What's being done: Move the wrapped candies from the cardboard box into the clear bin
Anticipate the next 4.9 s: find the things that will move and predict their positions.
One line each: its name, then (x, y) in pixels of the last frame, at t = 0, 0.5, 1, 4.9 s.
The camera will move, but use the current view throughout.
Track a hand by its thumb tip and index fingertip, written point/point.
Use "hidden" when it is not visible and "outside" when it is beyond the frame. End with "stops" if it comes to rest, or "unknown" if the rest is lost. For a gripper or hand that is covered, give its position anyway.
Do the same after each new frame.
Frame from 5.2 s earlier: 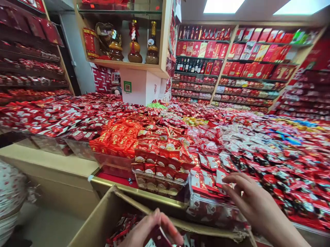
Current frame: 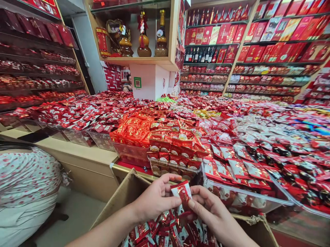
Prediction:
red and white wrapped candy: (182, 194) (184, 187) (172, 188) hidden
left hand: (185, 202)/(182, 180) (183, 193)/(178, 174) (179, 189)/(171, 167) unknown
right hand: (189, 200)/(187, 198) (192, 197)/(187, 190) unknown

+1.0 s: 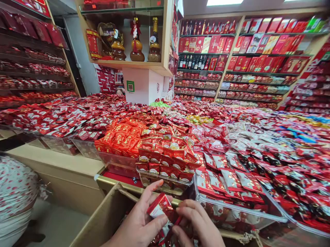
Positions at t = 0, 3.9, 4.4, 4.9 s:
red and white wrapped candy: hidden hidden (165, 226) (170, 198)

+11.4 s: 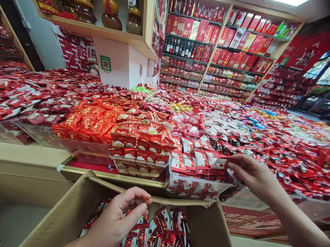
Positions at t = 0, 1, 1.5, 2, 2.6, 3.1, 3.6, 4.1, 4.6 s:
red and white wrapped candy: (232, 174) (220, 175) (216, 174) hidden hidden hidden hidden hidden hidden
red and white wrapped candy: hidden hidden hidden hidden (151, 239) (158, 215) (152, 209) (155, 215) (158, 219)
right hand: (227, 164)/(226, 160) (229, 173)/(223, 171) (222, 169)/(218, 172) outside (157, 227)/(158, 230) (164, 216)/(160, 210) (176, 207)/(172, 188) (168, 216)/(166, 199) (170, 214)/(166, 206)

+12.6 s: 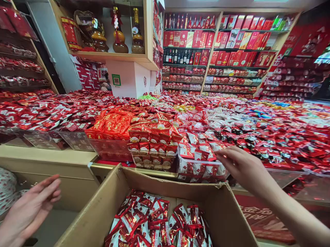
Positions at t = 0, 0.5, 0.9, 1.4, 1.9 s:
red and white wrapped candy: (201, 155) (200, 154) (205, 152) (203, 150) (202, 146)
right hand: (218, 161)/(214, 157) (206, 153)/(202, 154) (209, 150)/(208, 152) (204, 157)/(204, 161) (208, 141)/(203, 142)

